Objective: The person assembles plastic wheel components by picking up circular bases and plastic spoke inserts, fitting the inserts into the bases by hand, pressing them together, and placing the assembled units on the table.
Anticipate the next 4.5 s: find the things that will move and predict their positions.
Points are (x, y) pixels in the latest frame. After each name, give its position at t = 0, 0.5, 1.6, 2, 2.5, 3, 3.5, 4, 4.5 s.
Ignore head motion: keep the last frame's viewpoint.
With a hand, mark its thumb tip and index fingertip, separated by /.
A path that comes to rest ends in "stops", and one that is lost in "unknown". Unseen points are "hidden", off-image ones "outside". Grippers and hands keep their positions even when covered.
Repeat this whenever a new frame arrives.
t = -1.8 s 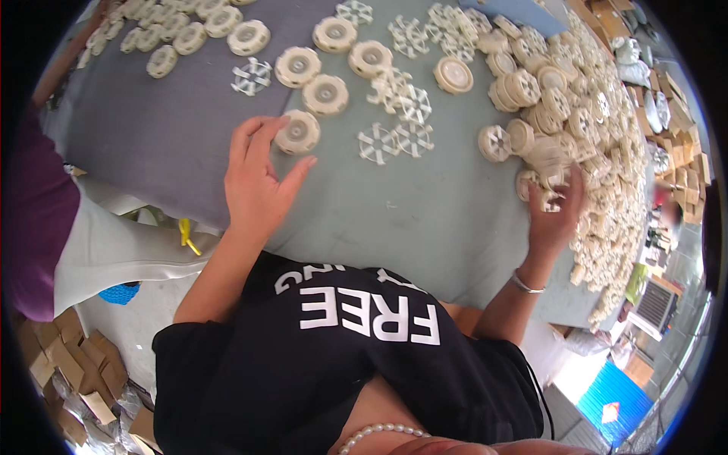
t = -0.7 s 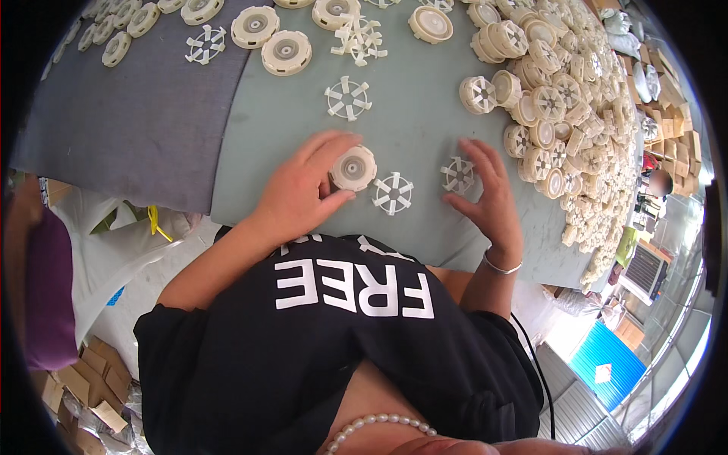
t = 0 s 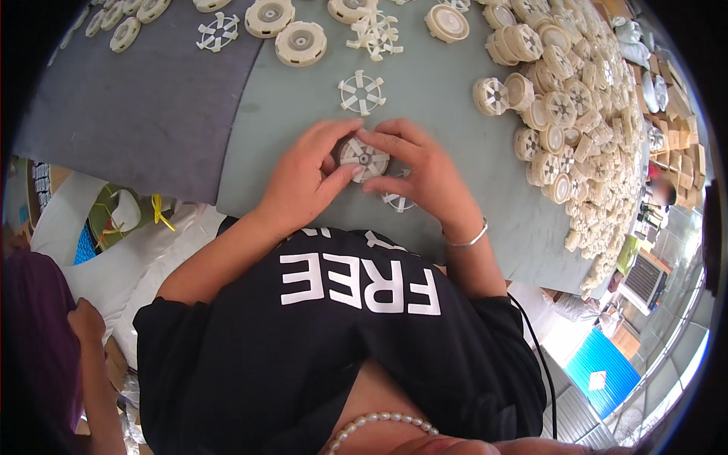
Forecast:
cream circular wheel base: (300, 43) (300, 43) (340, 161) (549, 116) hidden hidden hidden hidden hidden
cream circular wheel base: (268, 16) (268, 16) (268, 16) (268, 16) (326, 128) (349, 157) (344, 156) (581, 111) hidden
white plastic spoke insert: (398, 199) (398, 199) (343, 161) hidden hidden hidden hidden hidden hidden
white plastic spoke insert: (361, 92) (361, 92) (361, 92) (361, 92) (394, 148) (421, 151) (349, 156) hidden hidden
white plastic spoke insert: (217, 31) (217, 31) (217, 31) (217, 31) (217, 31) (217, 31) (217, 31) (217, 31) (237, 66)
left hand: (354, 169)/(357, 124) (308, 72)/(309, 25) (337, 174)/(337, 131) (290, 68)/(278, 22) (320, 156)/(327, 100) (347, 186)/(354, 131) (343, 173)/(351, 122) (243, 101)/(240, 78) outside
right hand: (370, 186)/(361, 134) (457, 190)/(473, 147) (357, 185)/(347, 141) (529, 139)/(557, 119) (390, 142)/(389, 126) (422, 177)/(424, 130) (366, 179)/(359, 137) (552, 136)/(581, 120) outside

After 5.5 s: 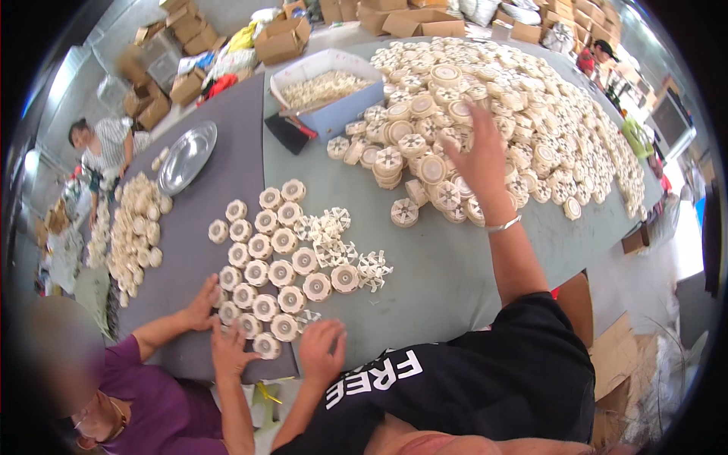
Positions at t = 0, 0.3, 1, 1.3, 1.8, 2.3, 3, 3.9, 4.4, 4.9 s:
white plastic spoke insert: (307, 322) (327, 321) (341, 316) (340, 319) hidden hidden hidden (334, 325) stops
white plastic spoke insert: (374, 271) (374, 271) (394, 244) (397, 248) (414, 254) (417, 250) (411, 240) (413, 241) (397, 262) (397, 262)
left hand: (343, 336)/(341, 325) (338, 337)/(333, 326) (346, 319)/(330, 302) (355, 320)/(339, 300) (378, 313)/(373, 294) (386, 316)/(380, 306) (365, 288)/(360, 283) (201, 388)/(163, 378) (127, 420)/(109, 354) unknown
right hand: (440, 144)/(453, 108) (379, 255)/(379, 220) (387, 249)/(386, 221) (393, 252)/(392, 212) (415, 259)/(415, 226) (415, 253)/(415, 230) (407, 251)/(405, 218) (417, 252)/(410, 223) (403, 337)/(305, 320) unknown

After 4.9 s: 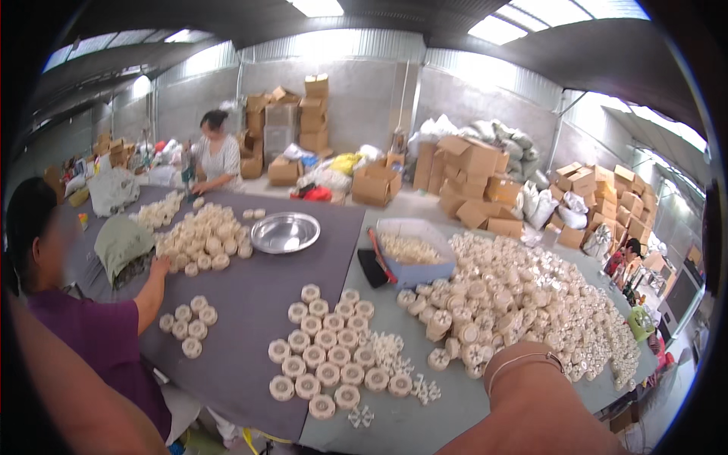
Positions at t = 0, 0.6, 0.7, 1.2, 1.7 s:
left hand: (191, 268)/(219, 168) (198, 232)/(195, 166) (187, 237)/(181, 173) (271, 384)/(259, 364) (406, 404)/(414, 379)
right hand: outside (557, 353)/(524, 301) (559, 343)/(534, 282) (446, 390)/(446, 350) (451, 392)/(451, 393)

